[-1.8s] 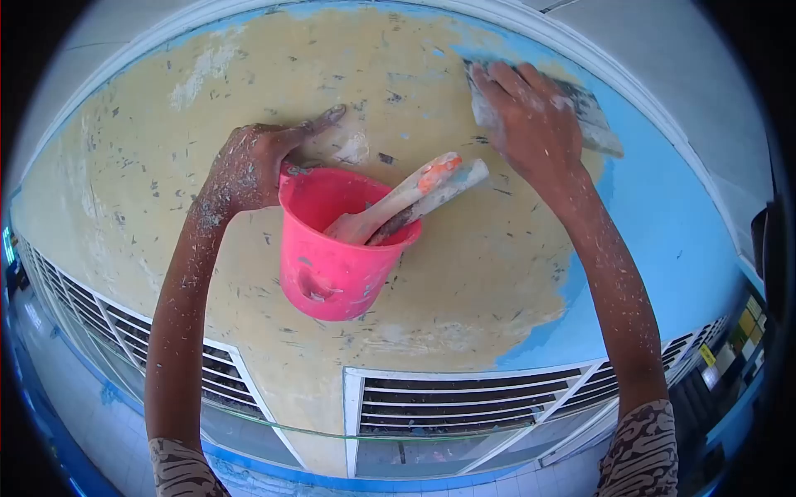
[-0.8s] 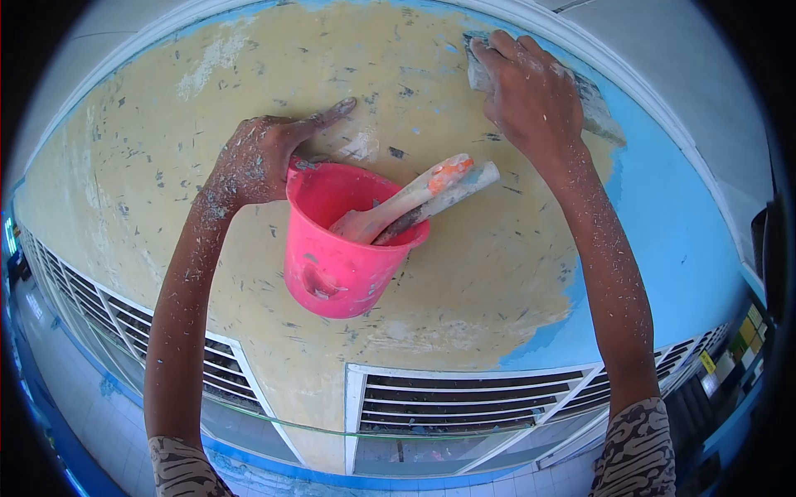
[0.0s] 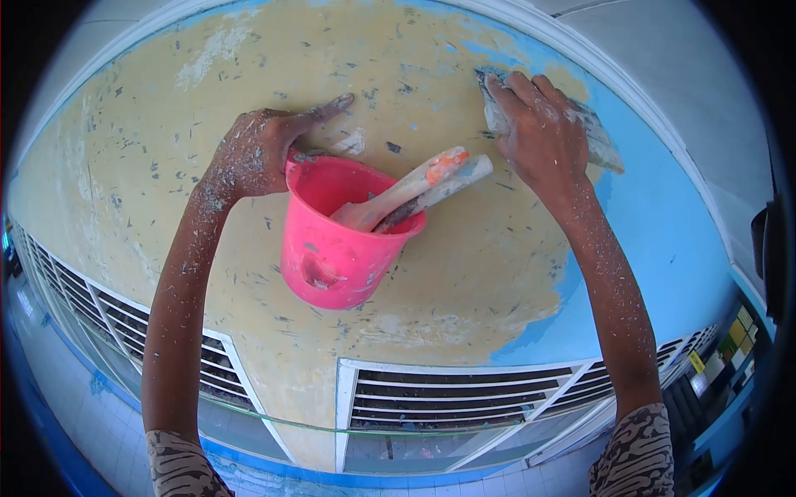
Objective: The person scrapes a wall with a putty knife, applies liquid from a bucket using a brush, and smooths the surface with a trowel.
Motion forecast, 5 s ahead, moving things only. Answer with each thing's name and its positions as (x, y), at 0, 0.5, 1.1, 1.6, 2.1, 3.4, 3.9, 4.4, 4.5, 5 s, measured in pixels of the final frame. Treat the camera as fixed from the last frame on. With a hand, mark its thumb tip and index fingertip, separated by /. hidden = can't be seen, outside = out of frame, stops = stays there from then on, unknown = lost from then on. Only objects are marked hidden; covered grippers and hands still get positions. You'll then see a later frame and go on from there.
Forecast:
pink plastic bucket with handle: (346, 236) (344, 237) (346, 236) (347, 236) (337, 237) (315, 250) (317, 250) (319, 250) (321, 248) (326, 248)
wide rectangular metal scraper: (551, 119) (555, 124) (547, 111) (544, 109) (537, 97) hidden hidden hidden hidden (563, 283)
paintbrush with orange-tipped handle: (394, 196) (392, 195) (394, 194) (397, 192) (384, 187) (337, 190) (341, 190) (344, 189) (348, 188) (360, 189)
tool with white pipe handle: (439, 191) (437, 192) (439, 190) (439, 189) (424, 183) (374, 177) (377, 178) (381, 179) (384, 178) (397, 181)
left hand: (321, 165)/(340, 91) (323, 168)/(342, 98) (325, 162)/(345, 93) (326, 161)/(348, 93) (313, 163)/(337, 98) (307, 182)/(316, 120) unknown
right hand: (506, 116)/(494, 84) (511, 123)/(503, 91) (506, 105)/(497, 75) (496, 98)/(485, 67) (484, 83)/(479, 68) outside unknown

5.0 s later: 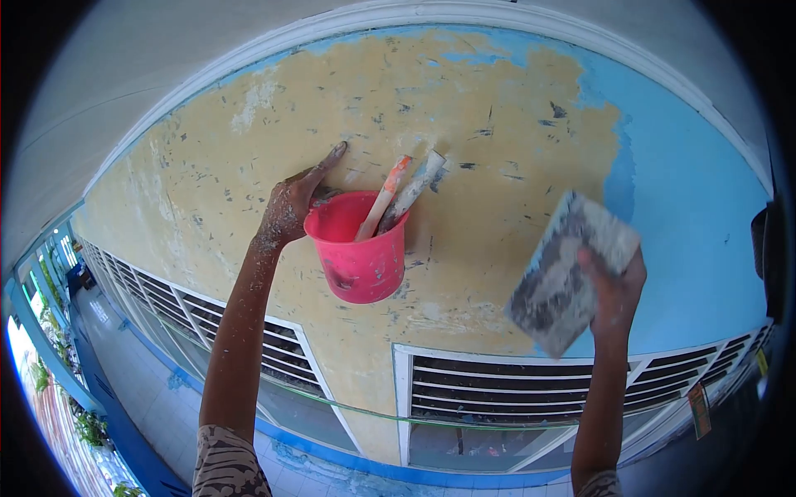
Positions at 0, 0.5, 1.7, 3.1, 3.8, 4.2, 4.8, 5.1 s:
wide rectangular metal scraper: (571, 273) (523, 130) (501, 119) (504, 117) (482, 126) (499, 122) (490, 132) (479, 128)
right hand: (581, 250)/(597, 228) (511, 76)/(535, 59) (497, 69)/(531, 44) (486, 67)/(511, 40) (464, 76)/(492, 38) (470, 75)/(500, 36) (469, 72)/(498, 50) (466, 74)/(495, 43)

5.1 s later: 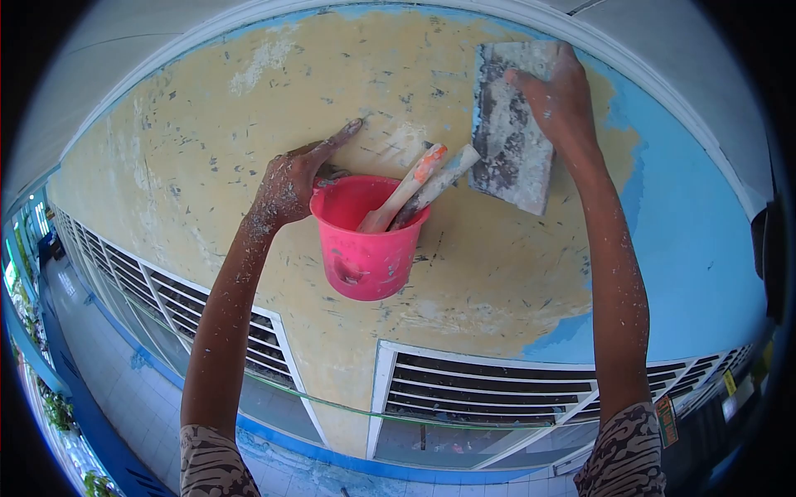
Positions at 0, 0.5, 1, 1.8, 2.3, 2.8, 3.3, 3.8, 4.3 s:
pink plastic bucket with handle: (369, 240) (370, 240) (369, 240) (366, 241) (366, 240) (361, 241) (350, 248) (341, 251) (348, 284)
wide rectangular metal scraper: (514, 127) (512, 110) (536, 143) (501, 147) (505, 165) (495, 181) (510, 403) outside outside
paintbrush with orange-tipped handle: (400, 194) (401, 193) (401, 194) (398, 194) (396, 194) (390, 196) (375, 210) (354, 205) (348, 241)
tool with white pipe handle: (438, 185) (440, 184) (438, 186) (437, 184) (434, 185) (426, 191) (409, 203) (385, 196) (376, 227)
left hand: (348, 181)/(352, 123) (344, 183)/(350, 123) (348, 185)/(351, 124) (344, 184)/(349, 127) (346, 182)/(350, 127) (347, 184)/(351, 126) (338, 191)/(343, 136) (329, 189)/(333, 139) (329, 231)/(324, 183)
right hand: (514, 71)/(543, 48) (502, 50)/(525, 25) (517, 92)/(533, 56) (481, 100)/(489, 53) (478, 120)/(480, 75) (465, 146)/(469, 107) (495, 402)/(494, 381) outside outside

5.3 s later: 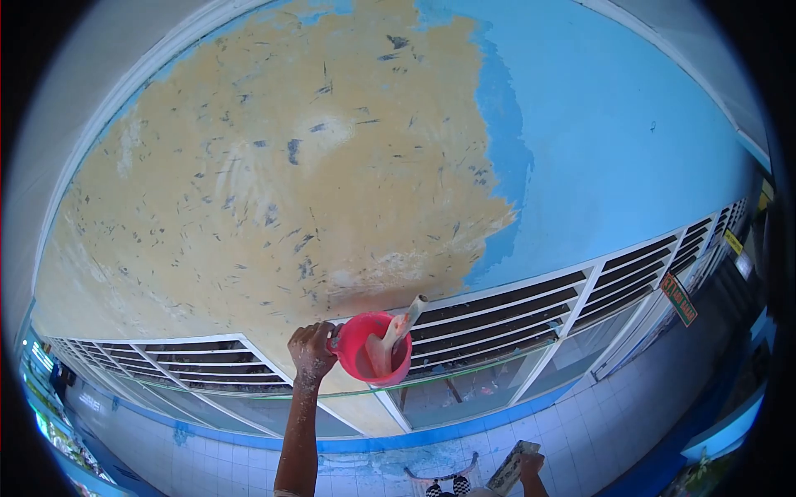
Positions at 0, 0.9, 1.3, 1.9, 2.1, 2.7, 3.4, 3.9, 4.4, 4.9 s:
pink plastic bucket with handle: (373, 348) (421, 401) (419, 416) (406, 402) (408, 397) (397, 386) (400, 370) (374, 364) (397, 377) (408, 380)
wide rectangular metal scraper: (512, 467) (508, 459) (496, 441) (456, 418) (448, 418) (440, 417) (418, 416) (401, 407) (409, 427) (417, 432)
paintbrush with orange-tipped handle: (384, 348) (428, 396) (424, 410) (406, 395) (408, 392) (391, 380) (399, 363) (371, 360) (398, 373) (405, 386)
tool with white pipe handle: (412, 313) (440, 361) (417, 372) (394, 360) (391, 356) (367, 352) (389, 326) (360, 322) (393, 330) (417, 351)
left hand: (342, 334)/(332, 330) (402, 426)/(385, 419) (416, 446)/(406, 445) (405, 425)/(404, 437) (402, 424)/(407, 434) (413, 428)/(401, 421) (398, 414)/(384, 400) (378, 408)/(362, 396) (392, 420)/(377, 411) (403, 424)/(389, 414)
right hand: (516, 454)/(528, 456) (516, 443)/(519, 440) (508, 427)/(506, 421) (470, 405)/(465, 392) (466, 403)/(459, 392) (461, 404)/(465, 393) (424, 410)/(424, 402) (478, 415)/(477, 408) (415, 381)/(419, 360) (404, 398)/(411, 389)

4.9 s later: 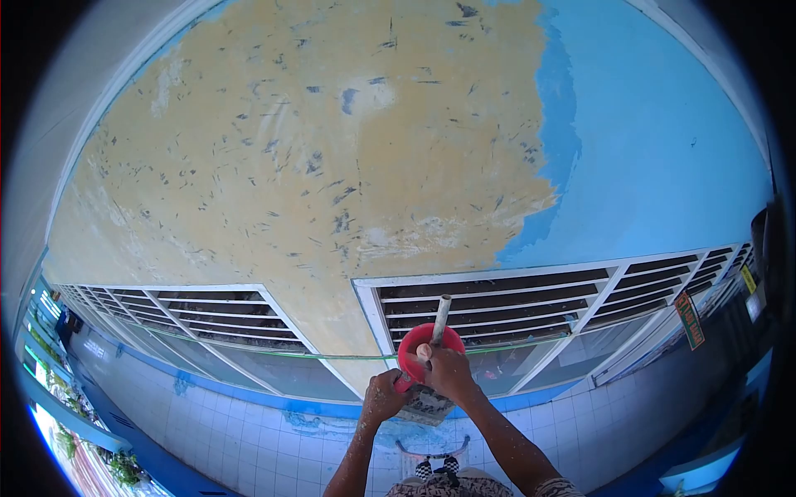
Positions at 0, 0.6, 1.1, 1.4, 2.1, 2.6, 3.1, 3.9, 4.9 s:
pink plastic bucket with handle: (427, 349) (419, 341) (415, 339) (408, 340) (399, 382) (366, 401) (393, 403) stops
wide rectangular metal scraper: (428, 404) (424, 393) (420, 392) (414, 394) (415, 424) (393, 432) (411, 436) (413, 440) (413, 447)
paintbrush with orange-tipped handle: (424, 355) (446, 342) (458, 338) (476, 303) outside (551, 10) outside (597, 71) (340, 266)
tool with white pipe handle: (440, 321) (429, 298) (423, 304) (409, 305) (399, 352) (361, 374) (390, 376) stops
left hand: (416, 394)/(402, 382) (411, 384)/(401, 371) (407, 381)/(396, 368) (400, 384)/(387, 370) (395, 420)/(381, 410) (368, 428)/(359, 428) (390, 428)/(379, 429) (394, 432)/(379, 427) (400, 441)/(384, 435)
right hand: (421, 367)/(429, 359) (437, 350)/(447, 336) (454, 345)/(461, 347) (490, 302)/(488, 295) outside (544, 21)/(560, 9) outside (587, 71)/(592, 76) (359, 260)/(343, 243)

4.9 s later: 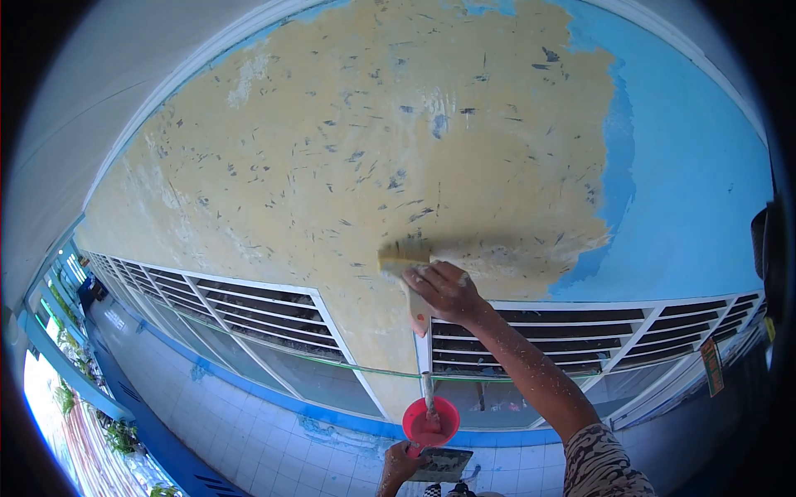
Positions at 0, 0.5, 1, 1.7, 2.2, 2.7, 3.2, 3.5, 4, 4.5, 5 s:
pink plastic bucket with handle: (430, 422) (425, 429) (426, 427) (446, 418) (443, 414) (468, 411) (481, 392) (487, 369) (483, 353) stops
wide rectangular metal scraper: (440, 465) (437, 469) (436, 465) (445, 461) (462, 454) (485, 448) (566, 450) (591, 433) (661, 278) (574, 53) (568, 49)
paintbrush with orange-tipped handle: (412, 281) (429, 226) (440, 398) (460, 414) (450, 408) (475, 404) (489, 390) (496, 371) (491, 359) (498, 345) (495, 350)
tool with white pipe handle: (429, 395) (421, 400) (428, 380) (457, 384) (434, 381) (462, 379) (501, 361) (519, 349) (517, 342) (516, 326) (516, 331)
left hand: (429, 458)/(414, 451) (424, 465)/(409, 459) (425, 460)/(412, 452) (440, 451)/(430, 444) (447, 452)/(433, 449) (468, 446)/(453, 444) (454, 403)/(448, 396) (454, 369)/(459, 356) (450, 349)/(455, 333) (454, 340)/(457, 331) (454, 343)/(456, 335)
right hand: (429, 277)/(418, 260) (425, 239)/(436, 230) (436, 403)/(442, 395) (451, 421)/(459, 409) (506, 439)/(527, 420) (494, 449)/(485, 446) (575, 447)/(573, 439) (604, 430)/(602, 421) (655, 278)/(664, 263) (559, 67)/(533, 30) (556, 63)/(522, 24)

